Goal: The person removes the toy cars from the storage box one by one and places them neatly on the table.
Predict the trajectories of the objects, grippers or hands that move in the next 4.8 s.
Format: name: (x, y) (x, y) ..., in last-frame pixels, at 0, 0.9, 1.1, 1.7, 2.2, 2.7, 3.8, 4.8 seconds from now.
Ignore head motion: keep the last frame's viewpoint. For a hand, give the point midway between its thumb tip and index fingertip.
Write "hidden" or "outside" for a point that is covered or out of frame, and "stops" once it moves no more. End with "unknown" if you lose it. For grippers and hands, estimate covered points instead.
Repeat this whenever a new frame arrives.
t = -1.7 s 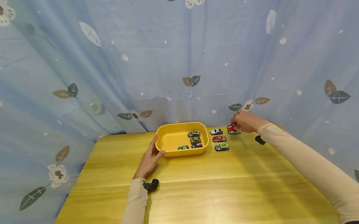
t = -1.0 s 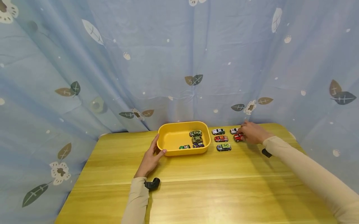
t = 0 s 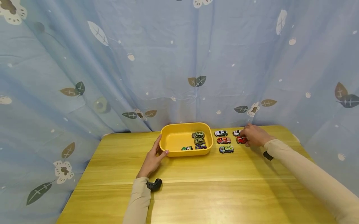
bright green and white toy car: (187, 148) (187, 148) (187, 148) (187, 148) (186, 148) (186, 147) (211, 132) (243, 147)
right hand: (242, 142) (190, 136) (186, 141) (189, 147) (188, 148) (186, 148) (210, 134) (243, 148)

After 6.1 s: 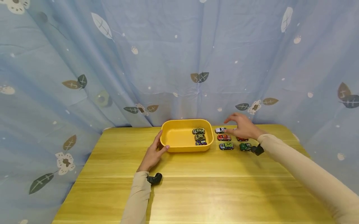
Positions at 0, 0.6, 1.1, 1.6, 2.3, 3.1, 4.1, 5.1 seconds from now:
dark green camouflage toy car: (199, 131) (199, 131) (197, 132) (198, 131) (199, 118) (242, 118) (255, 128) (255, 128)
right hand: (223, 129) (198, 127) (198, 131) (198, 130) (200, 117) (243, 117) (257, 128) (257, 128)

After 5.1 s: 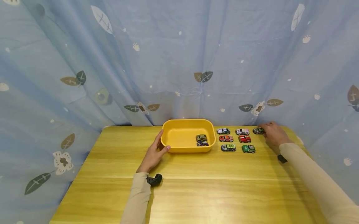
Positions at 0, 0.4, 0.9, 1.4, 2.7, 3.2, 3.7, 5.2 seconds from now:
olive green toy car: (201, 138) (201, 138) (201, 138) (201, 138) (200, 137) (202, 124) (221, 123) (265, 136)
right hand: (261, 130) (260, 123) (218, 122) (199, 134) (201, 136) (202, 124) (220, 122) (265, 135)

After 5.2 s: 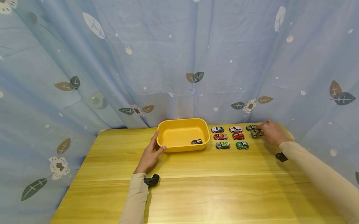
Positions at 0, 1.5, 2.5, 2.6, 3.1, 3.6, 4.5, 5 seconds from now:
blue toy car: (197, 142) (197, 142) (197, 142) (197, 142) (196, 142) (196, 142) (196, 136) (203, 128)
right hand: (258, 132) (256, 134) (212, 129) (204, 132) (191, 139) (195, 143) (194, 137) (200, 129)

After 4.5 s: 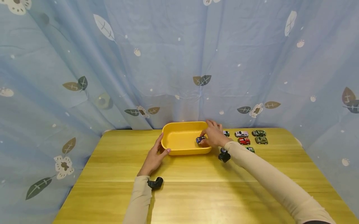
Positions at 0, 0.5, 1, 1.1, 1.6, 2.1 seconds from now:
blue toy car: (201, 139) (208, 131) (238, 131) (242, 131) (259, 142) (264, 148)
right hand: (198, 140) (205, 132) (235, 131) (241, 132) (256, 143) (261, 149)

